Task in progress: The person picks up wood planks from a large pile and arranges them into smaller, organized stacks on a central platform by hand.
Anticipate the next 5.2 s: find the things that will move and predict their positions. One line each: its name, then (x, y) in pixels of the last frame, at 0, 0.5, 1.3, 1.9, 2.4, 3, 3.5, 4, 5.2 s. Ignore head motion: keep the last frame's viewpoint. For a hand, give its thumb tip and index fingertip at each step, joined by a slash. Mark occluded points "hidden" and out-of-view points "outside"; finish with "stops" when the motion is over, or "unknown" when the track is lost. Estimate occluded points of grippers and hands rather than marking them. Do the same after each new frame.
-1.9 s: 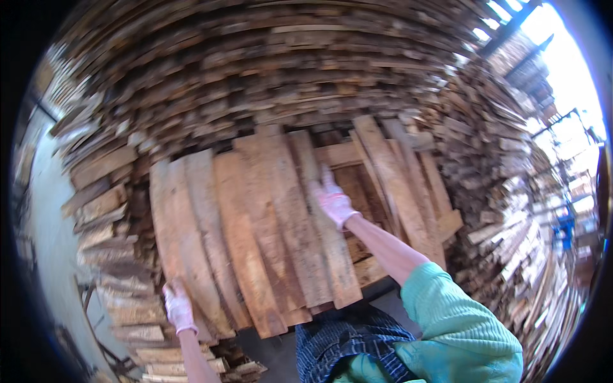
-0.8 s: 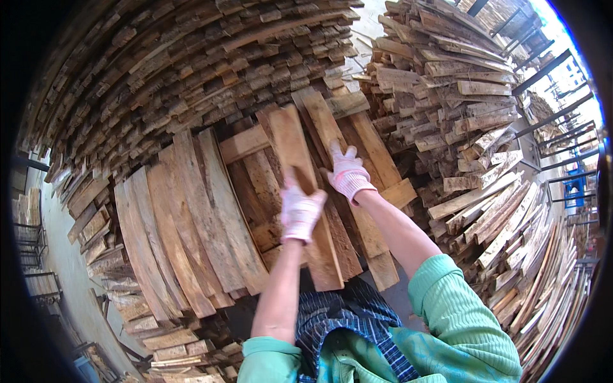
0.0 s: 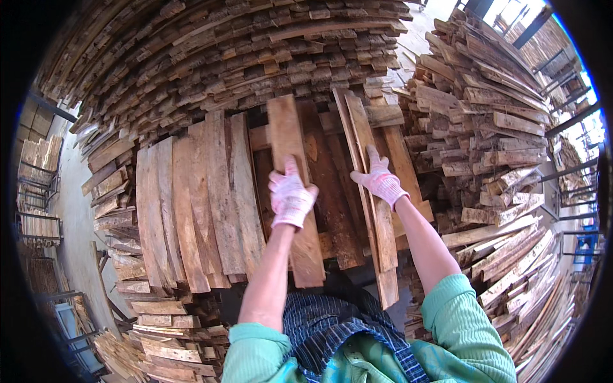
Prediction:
reddish-brown plank: (295, 190) (261, 215) stops
golden-brown plank: (330, 191) (330, 183) (216, 314) (227, 285) (231, 292) (216, 292) (185, 254) (207, 240) (172, 267)
pair of tan planks: (370, 187) (370, 183) (312, 175) (235, 180) (200, 145) (206, 137) stops
pair of speckled orange-brown planks: hidden hidden hidden hidden hidden hidden (134, 320) (164, 311) (161, 316)
left hand: (311, 189)/(285, 159) (337, 176)/(318, 149) (205, 317)/(206, 302) (213, 274)/(218, 281) (222, 284)/(226, 287) (200, 283)/(208, 286) (183, 292)/(183, 286) (189, 300)/(183, 314) (209, 349)/(202, 334)
right hand: (353, 177)/(373, 146) (357, 183)/(370, 151) (297, 193)/(288, 148) (228, 203)/(208, 184) (185, 164)/(174, 149) (174, 184)/(161, 173) (218, 266)/(203, 245) (245, 250)/(222, 234) (169, 337)/(169, 304)

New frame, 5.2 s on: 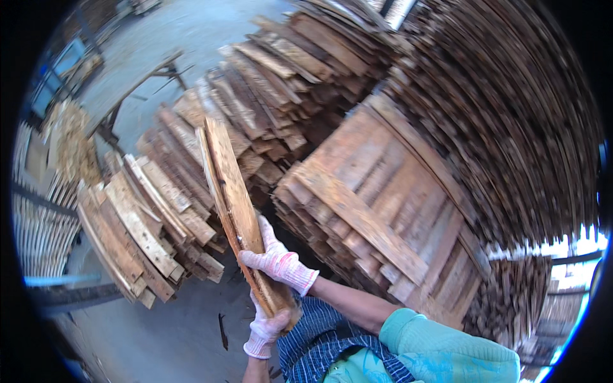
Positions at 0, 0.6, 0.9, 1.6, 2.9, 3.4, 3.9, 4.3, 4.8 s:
golden-brown plank: (362, 218) (373, 232) (363, 230) (363, 222) (363, 222) (363, 222) (363, 222) (363, 222) hidden
pair of speckled orange-brown planks: (244, 218) (471, 281) (461, 276) (455, 263) hidden hidden hidden hidden hidden
pale flat plank: hidden hidden hidden hidden (182, 207) (182, 207) (178, 202) (331, 213) (353, 214)
left hand: (290, 313)/(264, 280) (362, 238)/(359, 213) (353, 240)/(348, 213) (430, 172)/(440, 161) (228, 245)/(219, 239) (224, 206)/(210, 187) (194, 245)/(197, 242) (366, 327)/(369, 308) (352, 310)/(348, 292)
right hand: (239, 256)/(263, 217) (442, 287)/(463, 281) (435, 281)/(454, 275) (444, 248)/(455, 247) (353, 232)/(360, 206) (354, 237)/(362, 209) (330, 228)/(332, 208) (322, 246)/(343, 199) (370, 250)/(378, 221)

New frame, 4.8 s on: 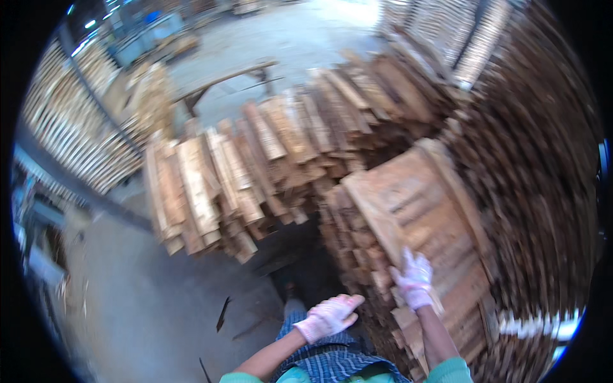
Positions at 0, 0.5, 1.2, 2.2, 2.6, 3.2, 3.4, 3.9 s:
pale flat plank: (388, 235) (397, 256) stops
bunch of light wood planks: hidden (165, 188) (164, 186) (190, 215) (232, 175) (459, 220) (449, 224) (438, 212)
bunch of mixed brown planks: hidden (198, 184) (196, 180) (209, 199) (257, 180) (474, 299) (475, 352) (473, 353)
left hand: (355, 316)/(358, 300) (174, 248)/(173, 251) (176, 224)/(180, 234) (205, 252)/(218, 251) (232, 232)/(244, 237) (436, 243)/(438, 209) (431, 244)/(437, 210) (423, 236)/(429, 199)
right hand: (392, 271)/(408, 248) (274, 264)/(273, 250) (210, 220)/(222, 207) (217, 220)/(226, 219) (259, 209)/(270, 199) (459, 298)/(462, 291) (455, 357)/(460, 351) (448, 364)/(457, 364)

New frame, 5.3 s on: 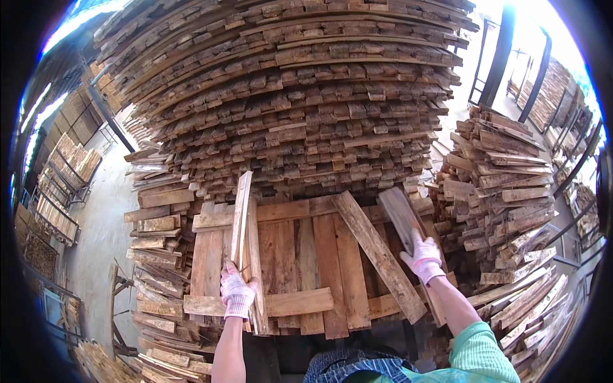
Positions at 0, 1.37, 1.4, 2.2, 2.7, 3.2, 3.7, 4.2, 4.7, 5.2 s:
bunch of light wood planks: (245, 254) (251, 262) (254, 261) (305, 259) (256, 260) (410, 250) (433, 251) (430, 239) hidden hidden
bunch of mixed brown planks: (417, 251) (419, 251) (421, 249) (392, 261) stops
left hand: (255, 280)/(226, 261) (264, 277)/(233, 258) (266, 278)/(233, 257) (319, 291)/(299, 265) (269, 283)/(242, 261) (418, 282)/(400, 256) (279, 278)/(253, 264) (293, 278)/(272, 266) (221, 379)/(219, 381) outside
right hand: (404, 257)/(417, 228) (414, 250)/(432, 232) (411, 252)/(431, 232) (316, 259)/(325, 247) (422, 259)/(429, 245) (424, 232)/(428, 224) (432, 241)/(436, 229) (432, 226)/(437, 208) (235, 372)/(228, 365) (205, 378)/(194, 360)

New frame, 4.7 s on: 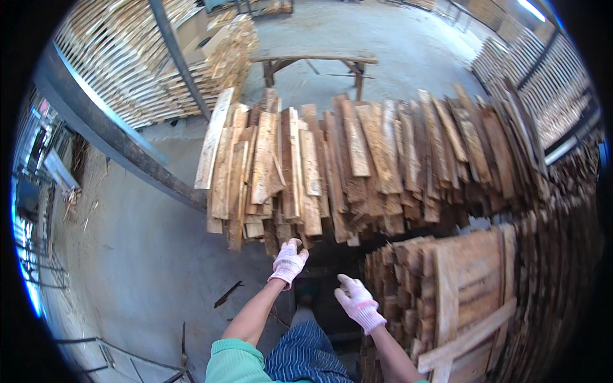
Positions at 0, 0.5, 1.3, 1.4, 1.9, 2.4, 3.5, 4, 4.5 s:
bunch of reddish planks: (289, 163) (285, 155) (285, 166) (293, 173) (476, 291) outside outside outside outside
bunch of golden planks: (230, 177) (228, 173) (230, 174) (236, 163) (281, 186) (496, 300) (475, 322) (488, 300) (489, 316)
left hand: (305, 250)/(298, 243) (248, 232)/(230, 205) (245, 213)/(222, 199) (245, 211)/(227, 197) (277, 217)/(273, 211) (450, 314)/(460, 278) (440, 332)/(460, 307) (455, 311)/(474, 283) (459, 323)/(476, 293)
right hand: (338, 292)/(342, 278) (289, 210)/(314, 194) (296, 220)/(301, 214) (301, 241)/(308, 225) (403, 357)/(419, 354) outside outside outside (467, 365)/(475, 358)

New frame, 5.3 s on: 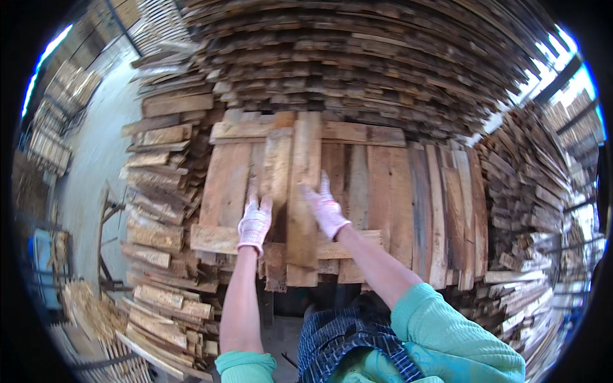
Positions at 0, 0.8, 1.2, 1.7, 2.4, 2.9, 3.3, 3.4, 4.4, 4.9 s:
bunch of golden planks: (277, 196) (299, 173) (263, 198) (268, 188) stops
bunch of white and brown planks: hidden hidden (152, 343) (157, 341) (154, 342) (159, 345) (174, 346) (175, 344) (252, 244) (352, 218)
left hand: (267, 197)/(253, 194) (260, 245)/(237, 233) (246, 369)/(242, 367) (177, 358)/(171, 365) (204, 355)/(193, 366) (200, 357)/(191, 366) (211, 347)/(212, 343) (212, 345)/(212, 341) (315, 299)/(280, 267) (329, 303)/(311, 264)
right hand: (308, 185)/(322, 171) (303, 162)/(309, 147) (253, 220)/(241, 201) (197, 341)/(189, 324) (185, 338)/(177, 311) (208, 343)/(193, 317) (226, 351)/(216, 326) (228, 352)/(218, 327) (326, 334)/(337, 276) (369, 283)/(396, 248)

